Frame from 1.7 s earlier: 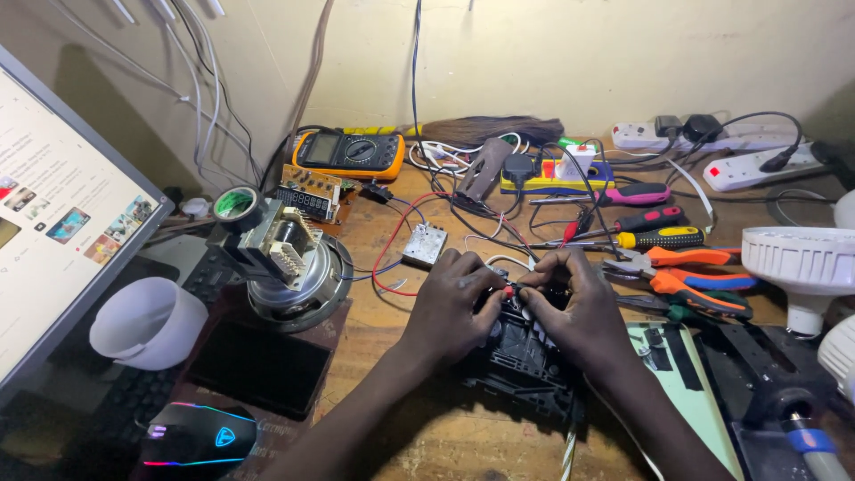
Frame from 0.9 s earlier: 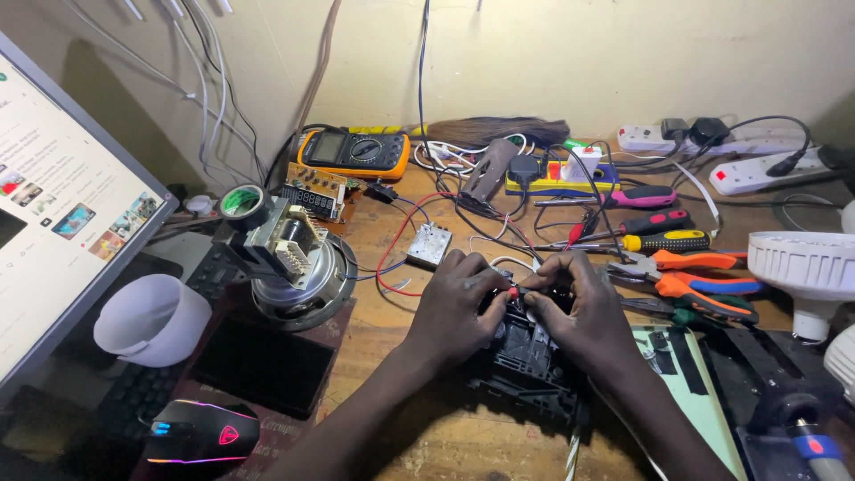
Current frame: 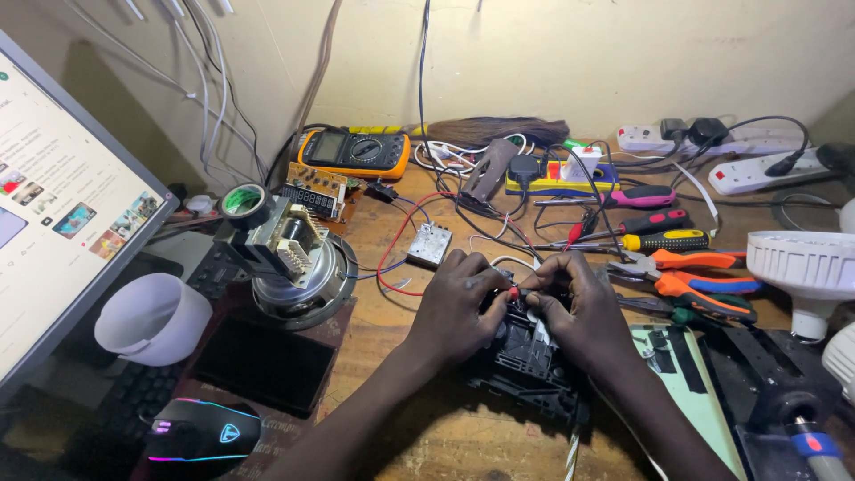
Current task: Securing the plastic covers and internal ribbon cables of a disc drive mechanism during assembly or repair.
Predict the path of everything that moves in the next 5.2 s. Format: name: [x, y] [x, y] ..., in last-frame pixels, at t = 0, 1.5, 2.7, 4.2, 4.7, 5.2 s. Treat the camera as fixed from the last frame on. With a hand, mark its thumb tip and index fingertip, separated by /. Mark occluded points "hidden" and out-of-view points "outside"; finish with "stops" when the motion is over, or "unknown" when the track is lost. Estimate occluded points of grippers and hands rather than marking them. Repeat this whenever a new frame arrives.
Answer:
black disc drive mechanism: [524, 353] [524, 353] [524, 353] [524, 353] [536, 349] [517, 329]
red test lead wire: [389, 250] [388, 251] [388, 250] [398, 235] [370, 239] [370, 239]
black test lead wire: [494, 239] [492, 240] [493, 241] [506, 244] [513, 241] [518, 238]
left hand: [507, 294]/[509, 287] [506, 292]/[508, 286] [508, 295]/[508, 288] [420, 282]/[421, 282] [501, 331]/[465, 293] [468, 304]/[454, 282]
right hand: [530, 295]/[538, 275] [530, 291]/[538, 271] [530, 293]/[541, 270] [579, 280]/[558, 260] [601, 268]/[580, 253] [616, 260]/[598, 223]

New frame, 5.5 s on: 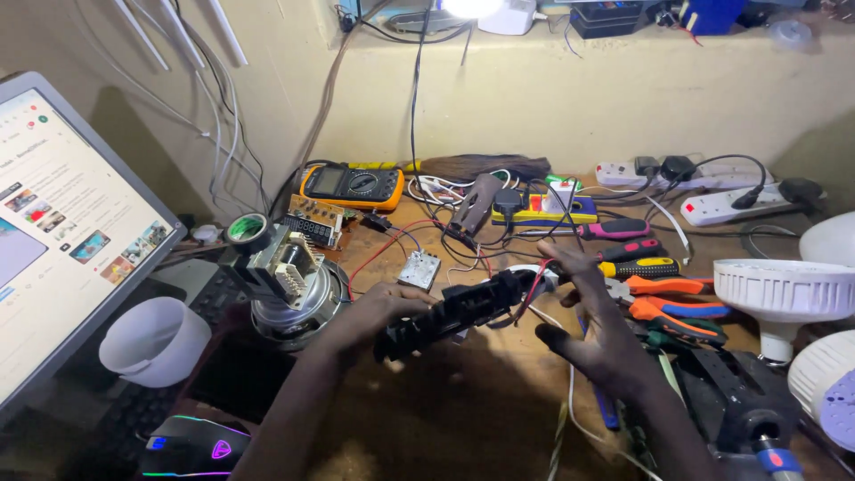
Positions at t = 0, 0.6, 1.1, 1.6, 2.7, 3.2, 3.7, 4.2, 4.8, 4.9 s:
black disc drive mechanism: [454, 314] [484, 268] [454, 277] [451, 272] [457, 262] [450, 257] [450, 261] [444, 258] [455, 259] [453, 258]
left hand: [437, 313]/[444, 314] [401, 248]/[433, 262] [400, 260]/[406, 263] [389, 271]/[401, 278] [372, 265]/[444, 238] [364, 268]/[432, 247] [362, 270]/[435, 246] [365, 265]/[443, 240] [372, 267]/[440, 246] [374, 266]/[440, 247]
right hand: [536, 325]/[543, 240] [563, 276]/[559, 279] [582, 279]/[571, 273] [533, 315]/[537, 280] [533, 294]/[536, 261] [528, 303]/[530, 264] [528, 307]/[530, 265] [478, 335]/[510, 269] [495, 325]/[514, 281] [495, 325]/[514, 281]

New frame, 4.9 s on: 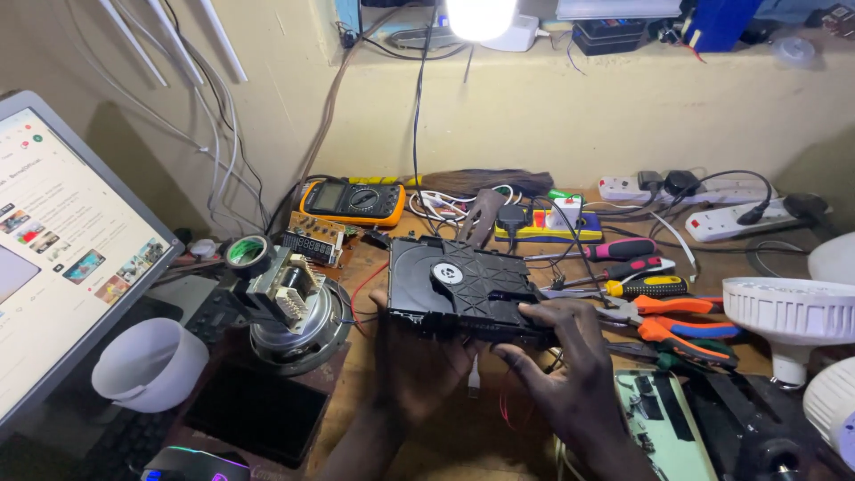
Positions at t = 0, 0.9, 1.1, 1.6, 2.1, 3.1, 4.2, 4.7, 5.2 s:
black disc drive mechanism: [462, 289] [459, 280] [458, 279] [455, 283] [501, 252] [489, 286] [505, 277] [506, 273] [497, 281]
left hand: [377, 291]/[446, 271] [372, 295]/[439, 271] [371, 295]/[439, 266] [384, 298]/[449, 269] [461, 331]/[475, 280] [484, 333]/[470, 289] [482, 333]/[441, 306] [478, 338]/[462, 328] [501, 323]/[469, 279]
right hand: [503, 352]/[523, 307] [504, 345]/[515, 307] [501, 345]/[527, 312] [507, 353]/[514, 304] [537, 326]/[549, 302] [530, 322]/[516, 307] [540, 323]/[526, 301] [539, 325]/[527, 301] [512, 341]/[519, 309]

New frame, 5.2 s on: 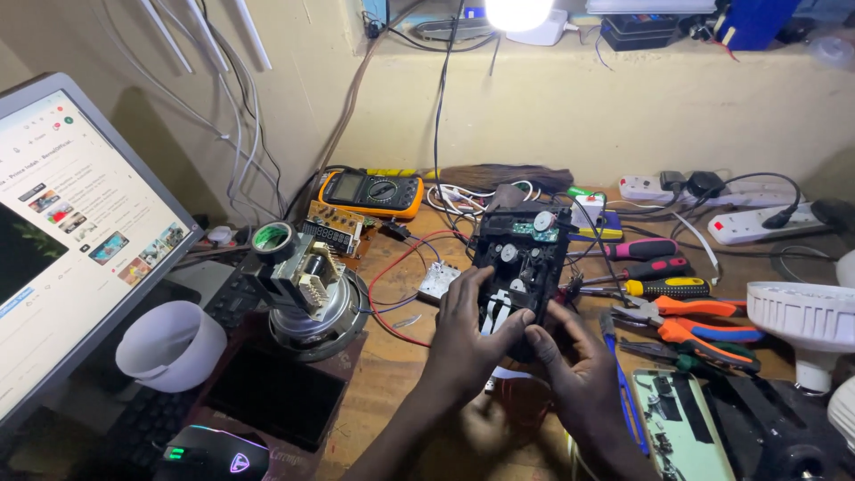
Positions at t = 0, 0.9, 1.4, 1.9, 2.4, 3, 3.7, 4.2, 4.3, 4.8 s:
black disc drive mechanism: [518, 274] [523, 278] [537, 292] [545, 298] [528, 308] [523, 307] [538, 304] stops
left hand: [523, 316]/[490, 271] [508, 319]/[508, 286] [495, 303]/[513, 292] [518, 325]/[528, 302] [524, 342]/[533, 311] [527, 347]/[531, 327] [489, 314]/[490, 287] stops
right hand: [532, 334]/[539, 303] [506, 359]/[527, 310] [519, 349]/[524, 325] [556, 326]/[580, 291] [574, 319]/[575, 289] [568, 318]/[566, 289] [589, 313]/[588, 292] [589, 307]/[585, 287] [590, 307]/[588, 286] [593, 308]/[596, 285]

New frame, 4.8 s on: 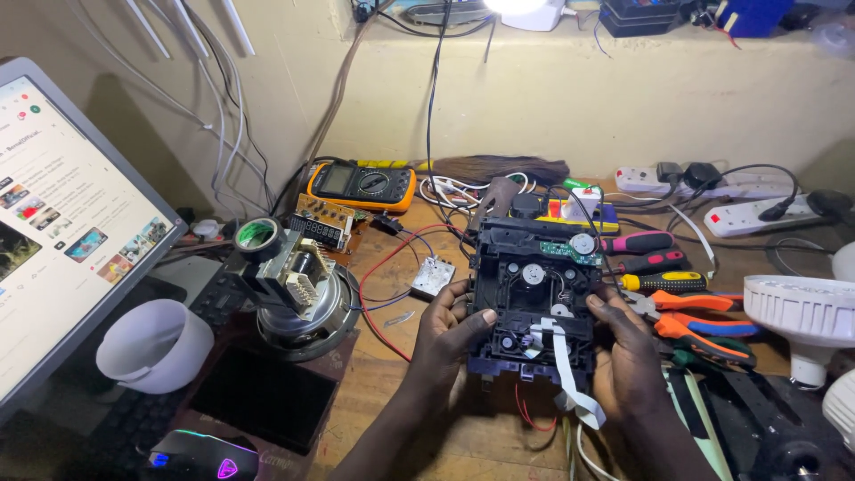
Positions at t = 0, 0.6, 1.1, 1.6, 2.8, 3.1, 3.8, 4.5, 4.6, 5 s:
black disc drive mechanism: [536, 301] [523, 307] [520, 303] [516, 301] [514, 297] [507, 297] [515, 299] [502, 303] [504, 299] [513, 302]
left hand: [491, 313]/[483, 280] [477, 306]/[482, 283] [474, 304]/[478, 279] [468, 297]/[457, 274] [473, 302]/[472, 280] [475, 307]/[470, 290] [475, 311]/[472, 288] [466, 305]/[463, 289] [462, 300]/[460, 282] [490, 316]/[466, 276]
right hand: [593, 302]/[594, 277] [577, 305]/[575, 275] [575, 305]/[572, 275] [568, 306]/[572, 271] [518, 337]/[543, 286] [501, 351]/[503, 314] [501, 348]/[503, 312] [519, 335]/[536, 292] [536, 321]/[575, 271] [535, 317]/[535, 308]

